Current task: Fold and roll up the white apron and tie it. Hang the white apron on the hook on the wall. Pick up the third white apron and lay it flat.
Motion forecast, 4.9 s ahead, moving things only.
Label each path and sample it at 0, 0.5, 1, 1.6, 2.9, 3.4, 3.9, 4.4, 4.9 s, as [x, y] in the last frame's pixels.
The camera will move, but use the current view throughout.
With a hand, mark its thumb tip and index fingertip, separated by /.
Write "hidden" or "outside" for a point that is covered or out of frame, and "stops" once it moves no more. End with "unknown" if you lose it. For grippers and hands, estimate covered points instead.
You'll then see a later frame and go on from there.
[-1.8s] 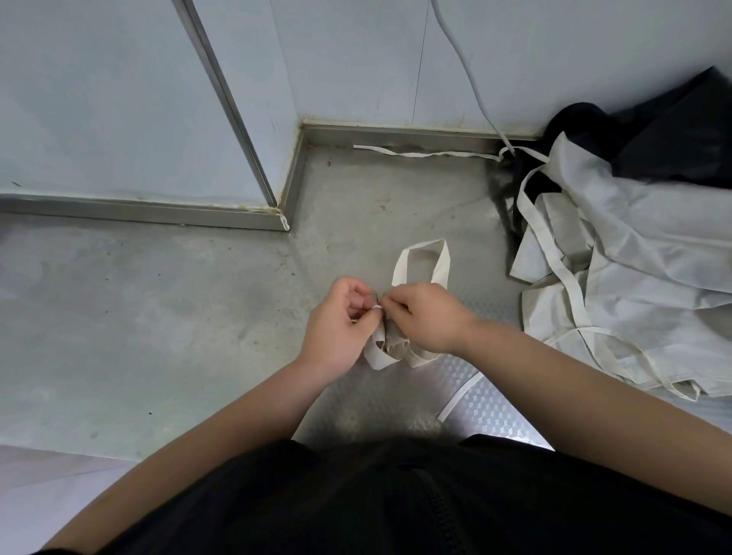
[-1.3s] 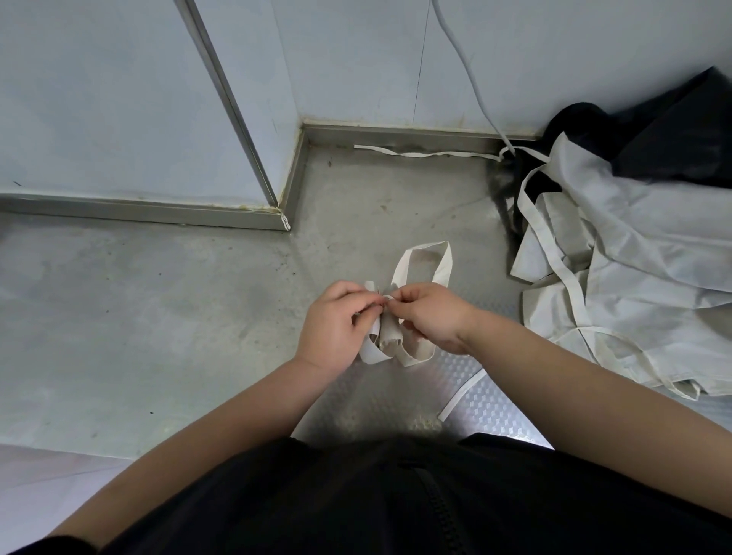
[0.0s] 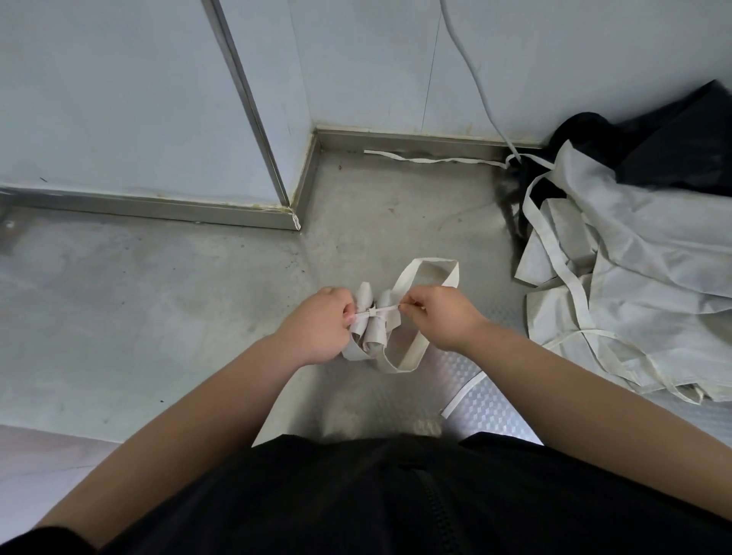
rolled white apron: [374, 318] [369, 306] [340, 291] [275, 325] hidden hidden hidden hidden hidden
left hand: [347, 312]/[350, 313] [372, 301]/[356, 286] [371, 304]/[364, 296] [200, 162]/[205, 173] unknown
right hand: [403, 299]/[408, 310] [378, 353]/[381, 301] [420, 304]/[401, 286] [275, 103]/[272, 107] unknown

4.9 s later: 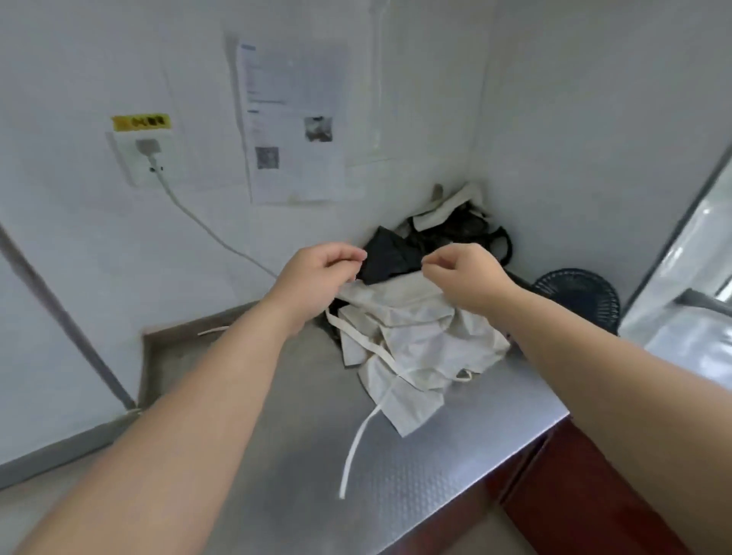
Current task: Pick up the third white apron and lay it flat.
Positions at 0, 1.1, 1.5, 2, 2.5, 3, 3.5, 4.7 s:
white apron with utensil print: [412, 338] [433, 335] [437, 334] [460, 381] [446, 507] outside outside outside
left hand: [362, 268]/[376, 258] [426, 371]/[433, 357] [418, 324]/[432, 322] [467, 401]/[456, 428] outside outside outside outside
right hand: [430, 263]/[422, 263] [477, 366]/[470, 346] [473, 332]/[470, 334] [501, 358]/[513, 374] [471, 499]/[499, 527] outside outside outside

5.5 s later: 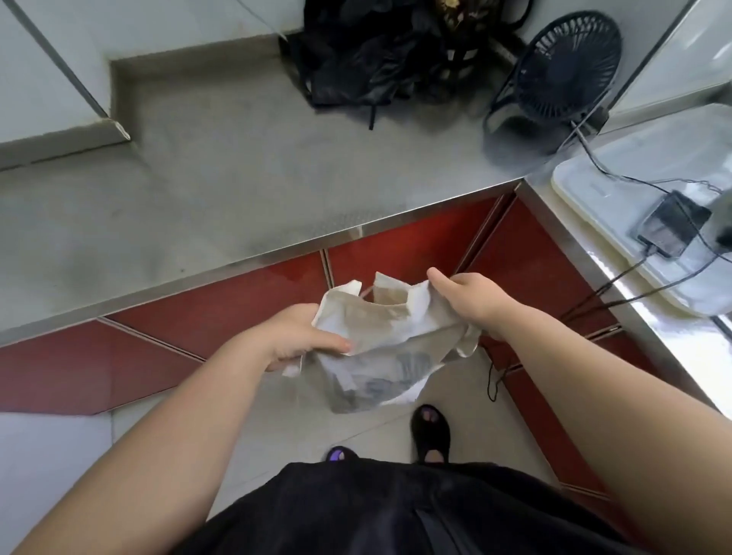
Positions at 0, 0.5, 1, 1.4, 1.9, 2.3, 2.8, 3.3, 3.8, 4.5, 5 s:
white apron with utensil print: [383, 343] [355, 327] [280, 307] [228, 312] [218, 301] [215, 303] [195, 259] [240, 163] [254, 118] [261, 168] [239, 169]
left hand: [349, 356]/[354, 331] [235, 258]/[224, 269] [194, 294]/[184, 290] [69, 255]/[71, 228] [43, 245]/[32, 212] [26, 185]/[47, 233] outside/[7, 112] outside/[121, 6] [192, 24]/outside [258, 132]/[248, 116] [152, 197]/[132, 193]
right hand: [425, 272]/[433, 302] [398, 253]/[391, 248] [338, 198]/[371, 212] [331, 166]/[350, 182] [307, 118]/[325, 148] [288, 93]/[289, 122] [258, 26]/[248, 12] outside outside [314, 98]/[320, 93] [251, 152]/[248, 130]

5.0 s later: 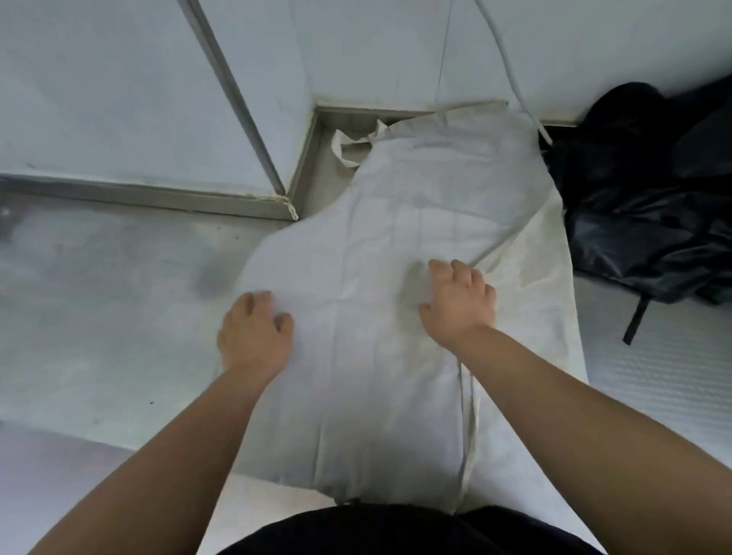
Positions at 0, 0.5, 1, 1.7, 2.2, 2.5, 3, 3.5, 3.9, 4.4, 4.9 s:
white apron with utensil print: [395, 315] [380, 320] [376, 335] [373, 419] [390, 473] [428, 423] [431, 362] [424, 316] [430, 306] [444, 304] [434, 309]
left hand: [279, 316]/[261, 295] [249, 366]/[241, 345] [214, 403]/[204, 394] [172, 554]/[164, 524] [282, 547]/[304, 499] [428, 550]/[444, 513] [332, 414]/[334, 372] [384, 337]/[388, 305] [415, 302]/[445, 294] [439, 302]/[455, 301] [360, 266]/[366, 246]
right hand: [421, 302]/[429, 262] [360, 337]/[377, 308] [320, 417]/[336, 366] [293, 526]/[318, 445] [345, 442]/[344, 439] [456, 422]/[442, 424] [444, 397]/[465, 365] [435, 312]/[450, 332] [447, 260]/[426, 290] [465, 287]/[456, 294] [531, 277]/[532, 288]

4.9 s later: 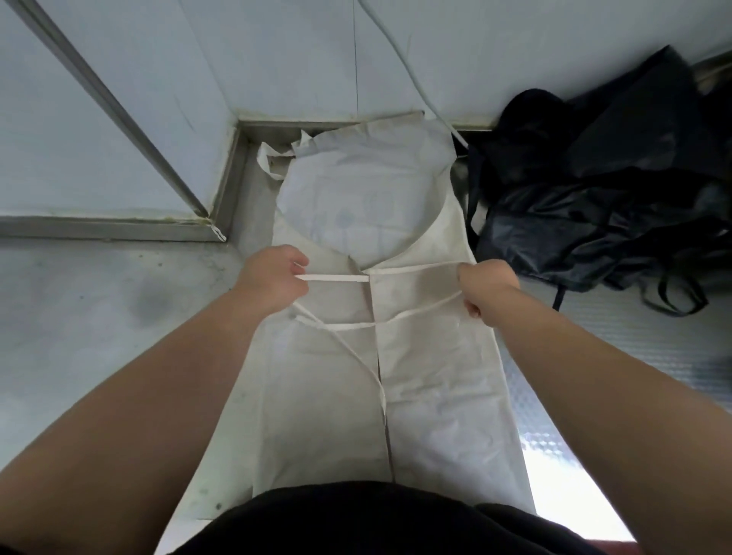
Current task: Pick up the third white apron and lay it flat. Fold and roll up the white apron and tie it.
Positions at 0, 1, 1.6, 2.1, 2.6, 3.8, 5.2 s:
white apron with utensil print: [377, 315] [375, 318] [363, 296] [356, 308] [358, 343] [339, 357] [351, 349]
left hand: [299, 278]/[305, 257] [352, 346]/[311, 292] [335, 297]/[316, 270] [305, 360]/[307, 344] [317, 431]/[284, 381] outside/[293, 463] [305, 524]/[314, 499]
right hand: [467, 276]/[468, 286] [413, 329]/[438, 284] [380, 317]/[396, 273] [385, 349]/[397, 326] [375, 454]/[395, 388] [340, 485]/[355, 420] [392, 514]/[381, 458]

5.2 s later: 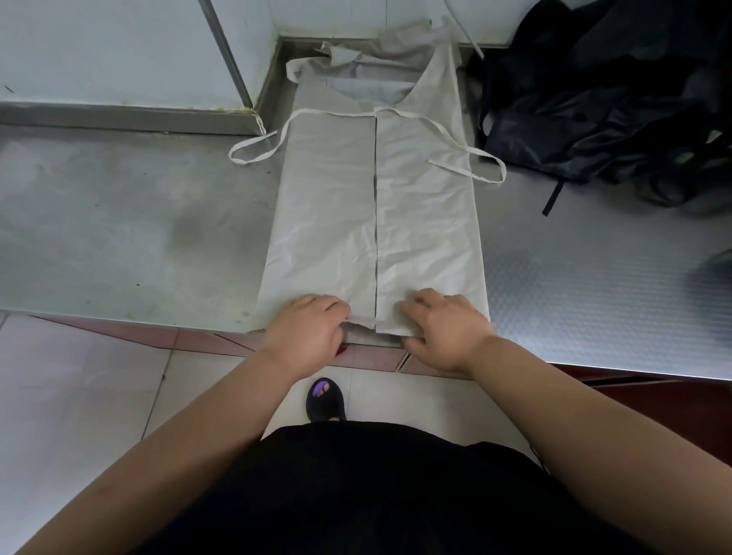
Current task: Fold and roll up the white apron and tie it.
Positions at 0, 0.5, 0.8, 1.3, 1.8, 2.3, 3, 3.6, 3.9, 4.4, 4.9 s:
white apron with utensil print: [376, 195] [377, 178] [376, 174] [375, 171] [374, 181] [374, 174] [377, 171] [377, 174] [373, 176] [379, 178] [384, 177]
left hand: [332, 328]/[338, 325] [341, 272]/[339, 277] [344, 265]/[334, 262] [360, 307]/[365, 291] [360, 296]/[339, 307] [361, 266]/[352, 263] [358, 297]/[365, 285] [355, 312]/[347, 266] [347, 283]/[342, 270] [355, 291]/[363, 261] [376, 303]/[369, 264]
right hand: [403, 333]/[396, 300] [414, 275]/[409, 270] [407, 267]/[415, 276] [418, 298]/[417, 301] [411, 294]/[412, 301] [402, 268]/[417, 277] [402, 283]/[398, 264] [415, 286]/[443, 256] [475, 274]/[506, 250] [471, 277]/[485, 273] [419, 303]/[415, 272]

